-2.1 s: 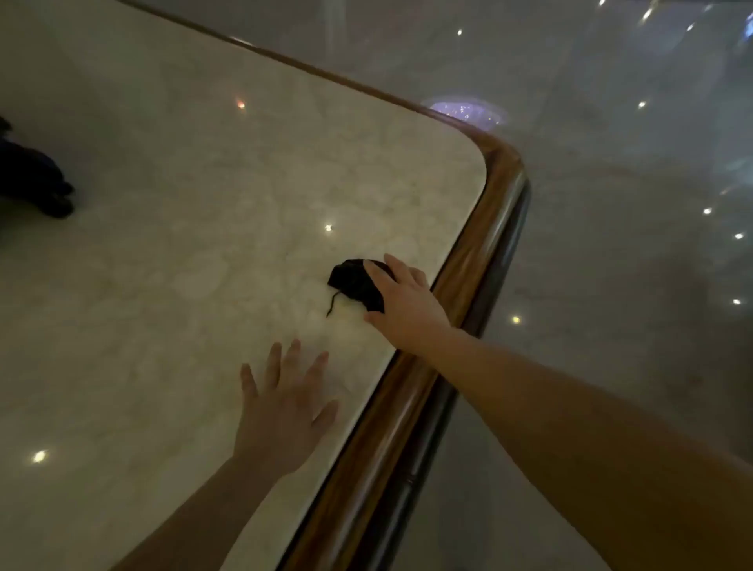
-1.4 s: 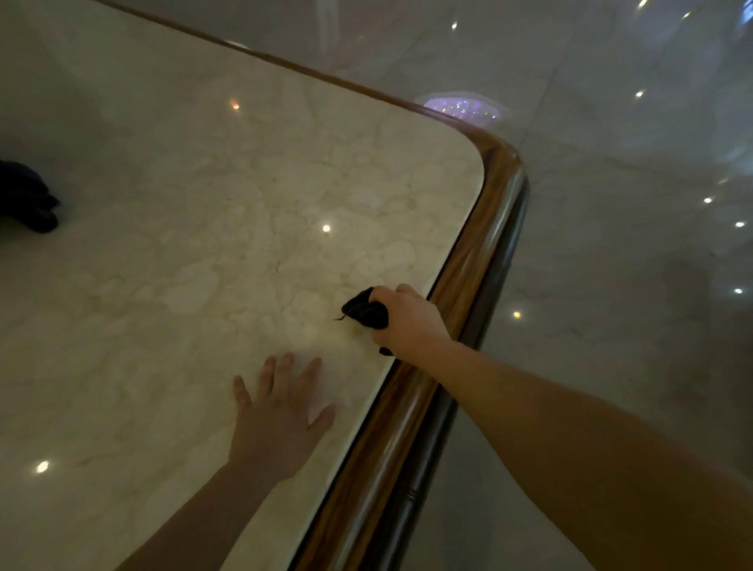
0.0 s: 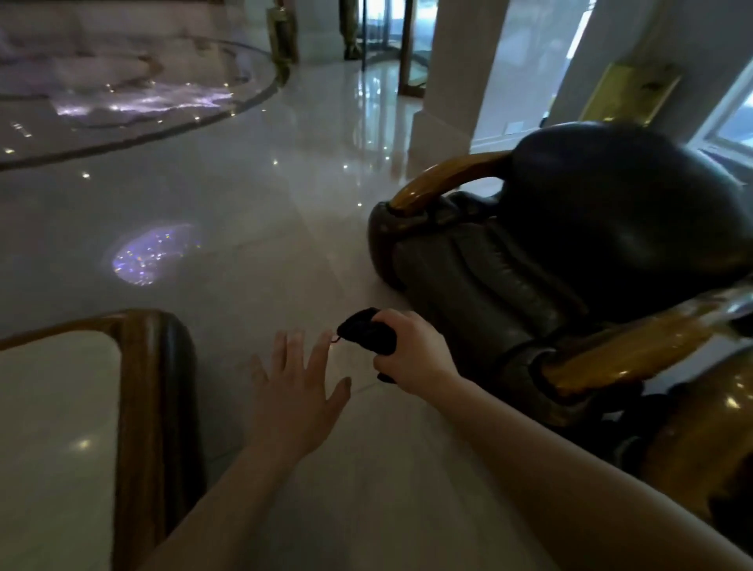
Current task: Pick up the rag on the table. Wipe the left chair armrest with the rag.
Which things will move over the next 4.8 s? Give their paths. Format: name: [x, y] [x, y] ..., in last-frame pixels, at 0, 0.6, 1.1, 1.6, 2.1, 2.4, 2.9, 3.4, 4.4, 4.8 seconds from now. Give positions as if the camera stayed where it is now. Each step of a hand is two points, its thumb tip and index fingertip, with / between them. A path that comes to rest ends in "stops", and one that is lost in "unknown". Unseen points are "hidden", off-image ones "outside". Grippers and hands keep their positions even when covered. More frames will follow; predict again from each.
small black rag: [371, 334] [698, 320] outside outside [731, 366] [664, 339] [633, 333] [656, 324] [691, 323] [685, 314]
left hand: [348, 379]/[325, 332] [624, 348]/[603, 292] [671, 326]/[665, 287] [688, 327]/[690, 297] [643, 349]/[640, 329] [608, 362]/[613, 340] [597, 371]/[603, 348] [616, 363]/[625, 344] [661, 342]/[666, 321] [658, 344]/[665, 322]
right hand: [378, 358]/[368, 322] [694, 345]/[704, 303] outside outside [723, 375]/[739, 358] [655, 351]/[673, 335] [624, 340]/[631, 326] [651, 328]/[661, 317] [679, 327]/[698, 317] [677, 316]/[682, 309]

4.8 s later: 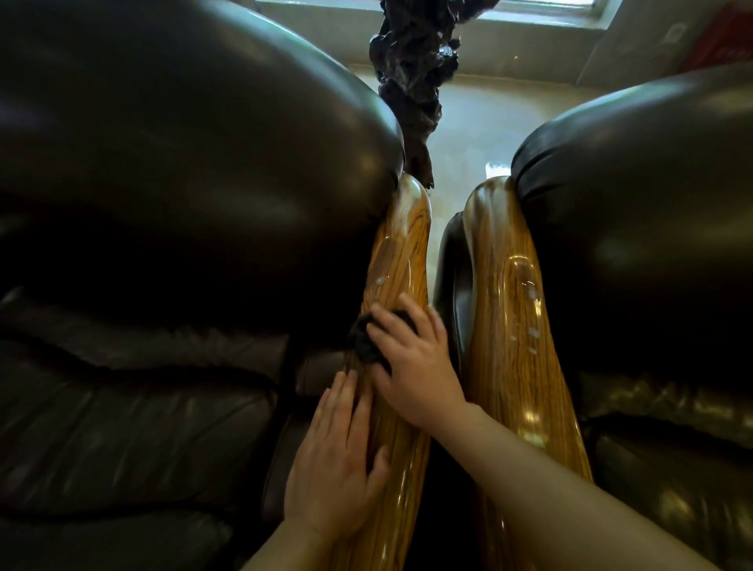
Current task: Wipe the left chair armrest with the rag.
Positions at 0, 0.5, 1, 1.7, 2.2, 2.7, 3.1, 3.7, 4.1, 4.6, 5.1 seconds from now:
small black rag: [379, 338] [387, 343] [408, 309] [405, 312] [416, 288] [381, 283] [372, 299] [390, 236] [370, 298] [366, 299] [350, 414]
left hand: [385, 447]/[366, 384] [386, 448]/[366, 385] [405, 403]/[383, 353] [405, 399]/[389, 344] [398, 396]/[387, 348] [397, 398]/[386, 350] [397, 399]/[386, 351] [397, 408]/[390, 356] [401, 400]/[388, 343] [389, 399]/[382, 370] [353, 565]/[361, 477]
right hand: [371, 358]/[368, 326] [386, 364]/[384, 327] [394, 318]/[411, 287] [400, 333]/[396, 305] [415, 287]/[406, 274] [377, 289]/[370, 263] [374, 303]/[365, 283] [378, 236]/[392, 217] [366, 310]/[359, 283] [368, 306]/[364, 279] [359, 440]/[343, 400]

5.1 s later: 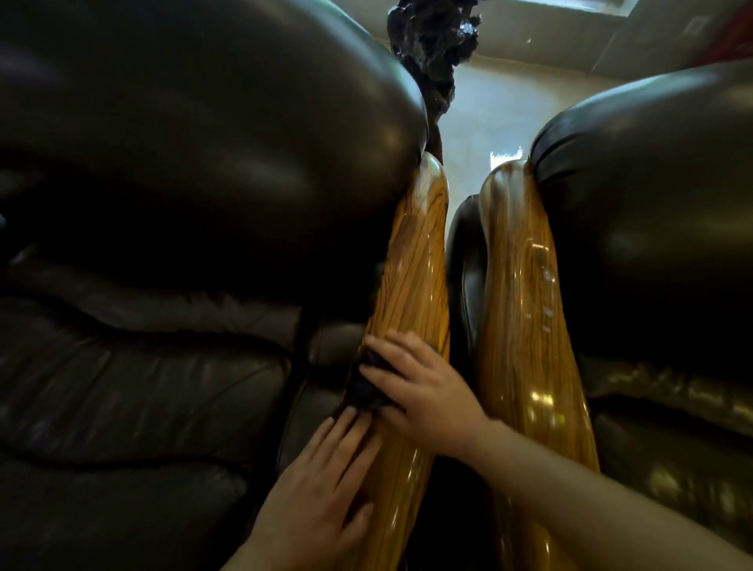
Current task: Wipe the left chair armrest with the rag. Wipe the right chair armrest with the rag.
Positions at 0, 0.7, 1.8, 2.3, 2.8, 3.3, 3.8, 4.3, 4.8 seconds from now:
small black rag: [371, 378] [378, 467] [381, 549] [548, 454] [558, 347] [541, 367] [541, 371] [551, 319] [547, 336]
left hand: [370, 513]/[379, 436] [343, 462]/[345, 415] [383, 484]/[374, 425] [448, 383]/[445, 333] [448, 326]/[439, 282] [449, 305]/[434, 268] [444, 291]/[433, 256] stops
right hand: [379, 402]/[365, 364] [377, 498]/[369, 448] outside/[355, 536] [520, 484]/[539, 426] [540, 357]/[551, 328] [521, 388]/[532, 349] [527, 389]/[532, 357] [531, 326]/[546, 296] [573, 306]/[569, 292]

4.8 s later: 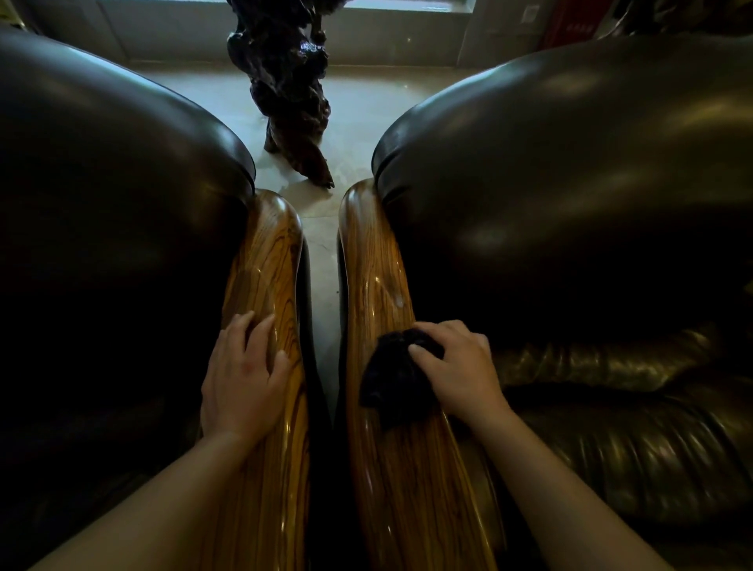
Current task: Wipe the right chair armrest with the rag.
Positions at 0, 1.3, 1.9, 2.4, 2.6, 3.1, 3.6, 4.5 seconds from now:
small black rag: [400, 374] [402, 360] [391, 327] [365, 251] [365, 279] [362, 279] [375, 274] [383, 394]
right hand: [415, 337]/[414, 321] [364, 389]/[381, 338] [350, 360]/[361, 311] [339, 271]/[350, 236] [337, 310]/[340, 274] [335, 312]/[340, 276] [347, 292]/[366, 254] [351, 452]/[347, 396]

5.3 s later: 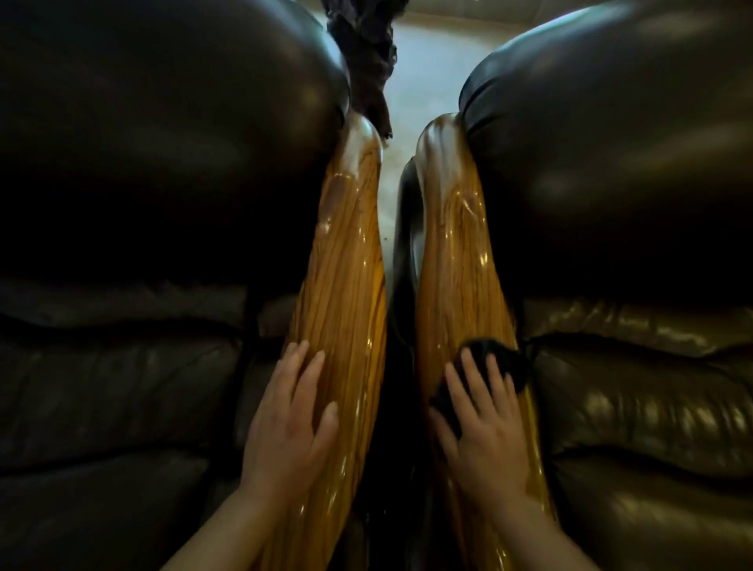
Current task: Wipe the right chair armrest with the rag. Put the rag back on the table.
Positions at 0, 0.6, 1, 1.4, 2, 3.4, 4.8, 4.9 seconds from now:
small black rag: [476, 379] [319, 252] [322, 354] [282, 465] outside hidden hidden hidden
left hand: [333, 403]/[321, 353] [335, 471]/[307, 416] [315, 494]/[293, 438] outside/[188, 544] outside unknown
right hand: [434, 412]/[447, 367] [303, 239]/[308, 226] [295, 398]/[290, 357] [282, 533]/[251, 496] outside unknown

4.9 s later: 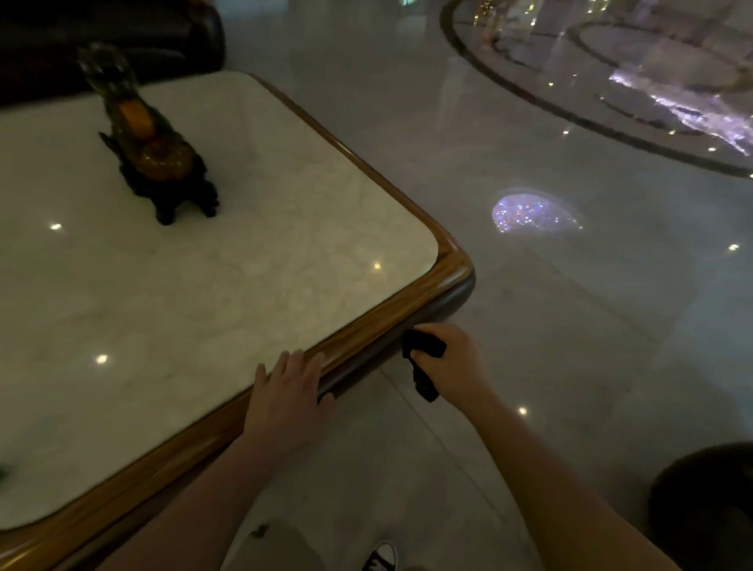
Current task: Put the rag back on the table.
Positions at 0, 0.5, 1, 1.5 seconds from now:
small black rag: [422, 357] [328, 316] [303, 298] [309, 303]
left hand: [334, 388]/[320, 348] [259, 349]/[248, 318] [253, 334]/[248, 317] [265, 339]/[259, 323]
right hand: [415, 346]/[405, 342] [321, 311]/[318, 309] [301, 297]/[297, 299] [305, 303]/[308, 290]

